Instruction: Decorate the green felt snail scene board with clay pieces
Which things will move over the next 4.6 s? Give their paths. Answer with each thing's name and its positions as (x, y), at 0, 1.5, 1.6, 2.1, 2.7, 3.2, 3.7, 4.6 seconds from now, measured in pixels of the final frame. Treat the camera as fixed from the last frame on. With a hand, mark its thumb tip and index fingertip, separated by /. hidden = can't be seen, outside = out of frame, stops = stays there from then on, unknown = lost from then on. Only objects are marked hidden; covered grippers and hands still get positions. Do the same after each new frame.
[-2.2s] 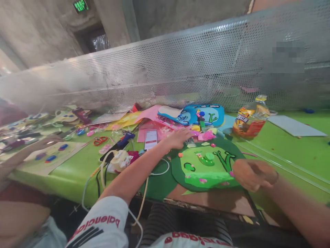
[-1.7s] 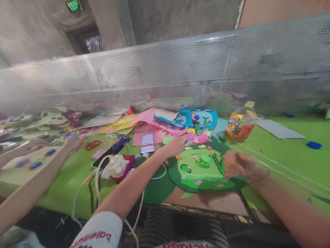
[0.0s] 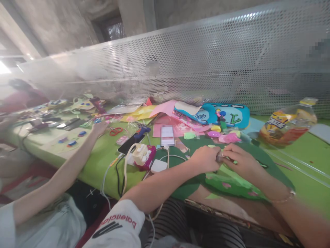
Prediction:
small plastic bag of dark clay: (220, 158) (218, 155) (218, 156) (217, 152) (202, 147) (191, 143) stops
dark green clay strand: hidden hidden (227, 158) (226, 149) (238, 138) (225, 142) hidden hidden
left hand: (219, 162)/(217, 157) (220, 160)/(217, 157) (218, 162)/(216, 158) (230, 157)/(220, 152) (199, 143)/(198, 127) (215, 138)/(224, 142) (204, 158)/(204, 159) (209, 168)/(196, 161)
right hand: (222, 157)/(219, 159) (223, 155)/(221, 155) (221, 158)/(219, 159) (230, 148)/(226, 149) (239, 140)/(237, 136) (229, 143)/(227, 141) (227, 151)/(214, 147) (220, 165)/(206, 165)

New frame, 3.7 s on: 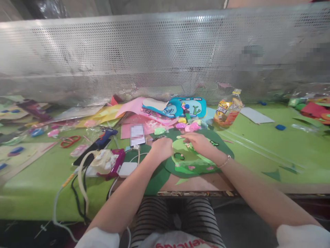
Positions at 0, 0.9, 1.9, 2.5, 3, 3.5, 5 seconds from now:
left hand: (172, 150)/(172, 152) (178, 158)/(168, 155) (179, 154)/(167, 153) (174, 151)/(169, 151) (173, 153)/(169, 149) (172, 151)/(171, 150) (154, 130)/(173, 127)
right hand: (190, 140)/(179, 139) (187, 153)/(175, 157) unknown

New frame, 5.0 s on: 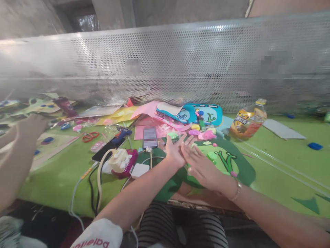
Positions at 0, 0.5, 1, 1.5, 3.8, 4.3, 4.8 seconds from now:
left hand: (168, 134)/(187, 133) (174, 136)/(192, 136) (180, 141)/(180, 145) (185, 144)/(182, 147) unknown
right hand: (187, 172)/(180, 150) (186, 170)/(180, 150) (169, 133)/(165, 133) (152, 132)/(154, 135) (171, 137)/(165, 127) (158, 149)/(152, 133) (170, 138)/(165, 129)

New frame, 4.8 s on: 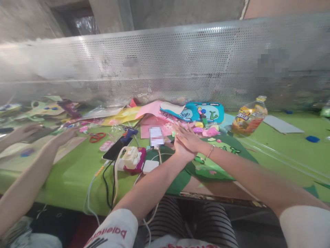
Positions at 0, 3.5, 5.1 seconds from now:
right hand: (177, 135)/(172, 126) (171, 137)/(166, 124) (174, 134)/(168, 124)

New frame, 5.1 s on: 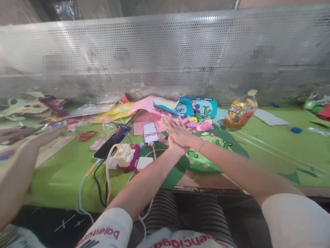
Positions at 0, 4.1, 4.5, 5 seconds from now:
left hand: (171, 130)/(181, 122) (178, 130)/(185, 122) (172, 128)/(186, 127) (178, 124)/(193, 123)
right hand: (167, 129)/(161, 120) (173, 131)/(166, 125) (184, 127)/(180, 125) (187, 138)/(191, 141)

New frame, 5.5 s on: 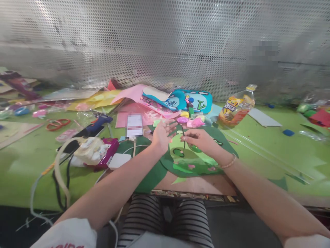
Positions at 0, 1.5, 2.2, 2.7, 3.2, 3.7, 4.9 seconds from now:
dark green clay strand: (184, 138) (175, 145) (175, 146) (175, 146) (174, 148) (175, 149) (176, 151)
left hand: (162, 121)/(173, 121) (170, 150)/(162, 156) (174, 154)/(161, 157) (175, 157)/(161, 156) (175, 155)/(160, 155) stops
right hand: (181, 140)/(182, 141) (178, 150)/(175, 149) (178, 152)/(176, 151) (177, 151)/(176, 150) (178, 152)/(175, 153) (179, 153)/(176, 153) (182, 154)/(176, 154)

